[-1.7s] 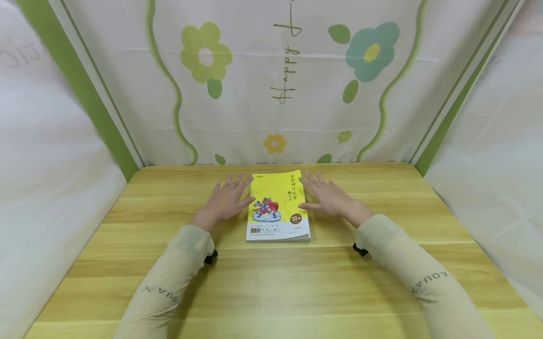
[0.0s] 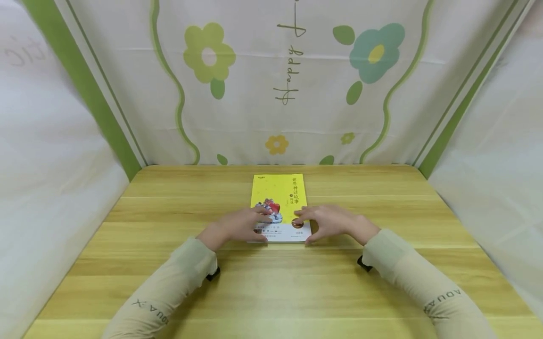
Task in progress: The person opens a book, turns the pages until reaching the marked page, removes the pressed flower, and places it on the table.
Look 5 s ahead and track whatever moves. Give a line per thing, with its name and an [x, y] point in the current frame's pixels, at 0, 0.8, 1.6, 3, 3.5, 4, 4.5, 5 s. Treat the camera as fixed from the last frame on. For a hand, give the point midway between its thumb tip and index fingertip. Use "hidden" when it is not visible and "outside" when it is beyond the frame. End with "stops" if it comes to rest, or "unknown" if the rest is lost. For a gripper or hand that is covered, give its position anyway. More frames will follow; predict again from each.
left hand: [270, 235] [270, 236] [280, 234] [286, 228] [282, 224] [277, 191] [273, 196] [268, 210]

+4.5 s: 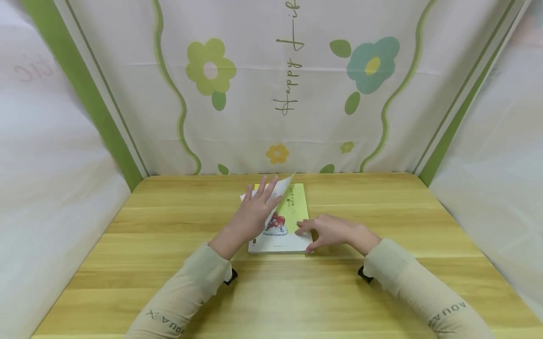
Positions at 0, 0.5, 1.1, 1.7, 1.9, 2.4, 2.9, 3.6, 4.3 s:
yellow paperback book: [278, 217] [272, 216] [265, 214] stops
left hand: [273, 204] [269, 219] [263, 215] [254, 218] stops
right hand: [301, 246] [301, 245] [302, 247] [301, 245] [301, 244] [305, 242] [303, 235] [300, 209] [284, 207]

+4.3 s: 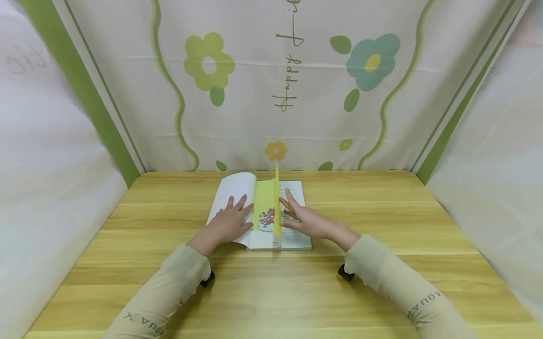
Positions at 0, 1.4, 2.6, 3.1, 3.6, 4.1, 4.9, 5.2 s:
left hand: [252, 215] [231, 185] [257, 201] [254, 202] [252, 203] stops
right hand: [282, 205] [256, 223] [256, 234] [272, 244] [283, 246] [287, 244] [298, 240] [300, 234]

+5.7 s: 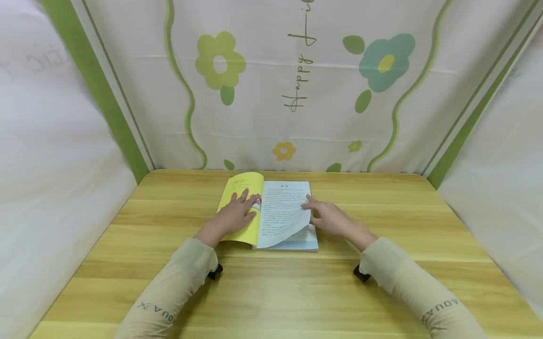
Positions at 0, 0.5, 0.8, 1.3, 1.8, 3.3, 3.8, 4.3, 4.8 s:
left hand: [256, 205] [256, 205] [256, 205] [256, 199] [257, 192] [262, 206] [255, 204] [260, 206] [254, 205]
right hand: [305, 214] [303, 194] [295, 197] [276, 220] [268, 224] [284, 239] [294, 246] [297, 246] [303, 244]

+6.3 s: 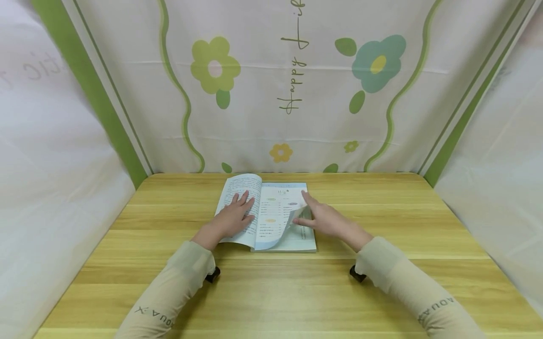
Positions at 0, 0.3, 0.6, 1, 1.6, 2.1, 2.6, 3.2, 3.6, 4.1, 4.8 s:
right hand: [297, 206] [297, 203] [280, 210] [268, 217] [255, 223] [255, 230] [268, 232] [288, 247] [293, 247] [300, 245] [303, 235]

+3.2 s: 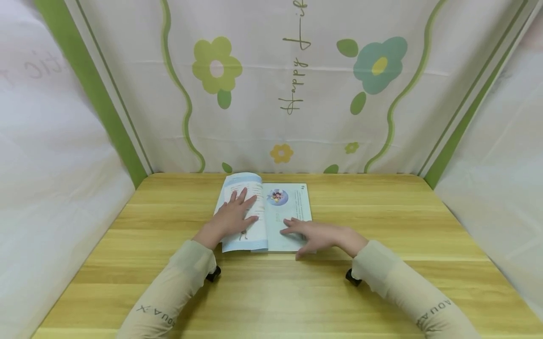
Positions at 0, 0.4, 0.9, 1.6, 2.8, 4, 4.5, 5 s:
left hand: [256, 207] [253, 207] [254, 207] [253, 209] [254, 210] [246, 188] [250, 196] [258, 203]
right hand: [289, 247] [294, 247] [300, 246] [304, 235] [298, 205] [265, 224] [257, 233] [253, 233]

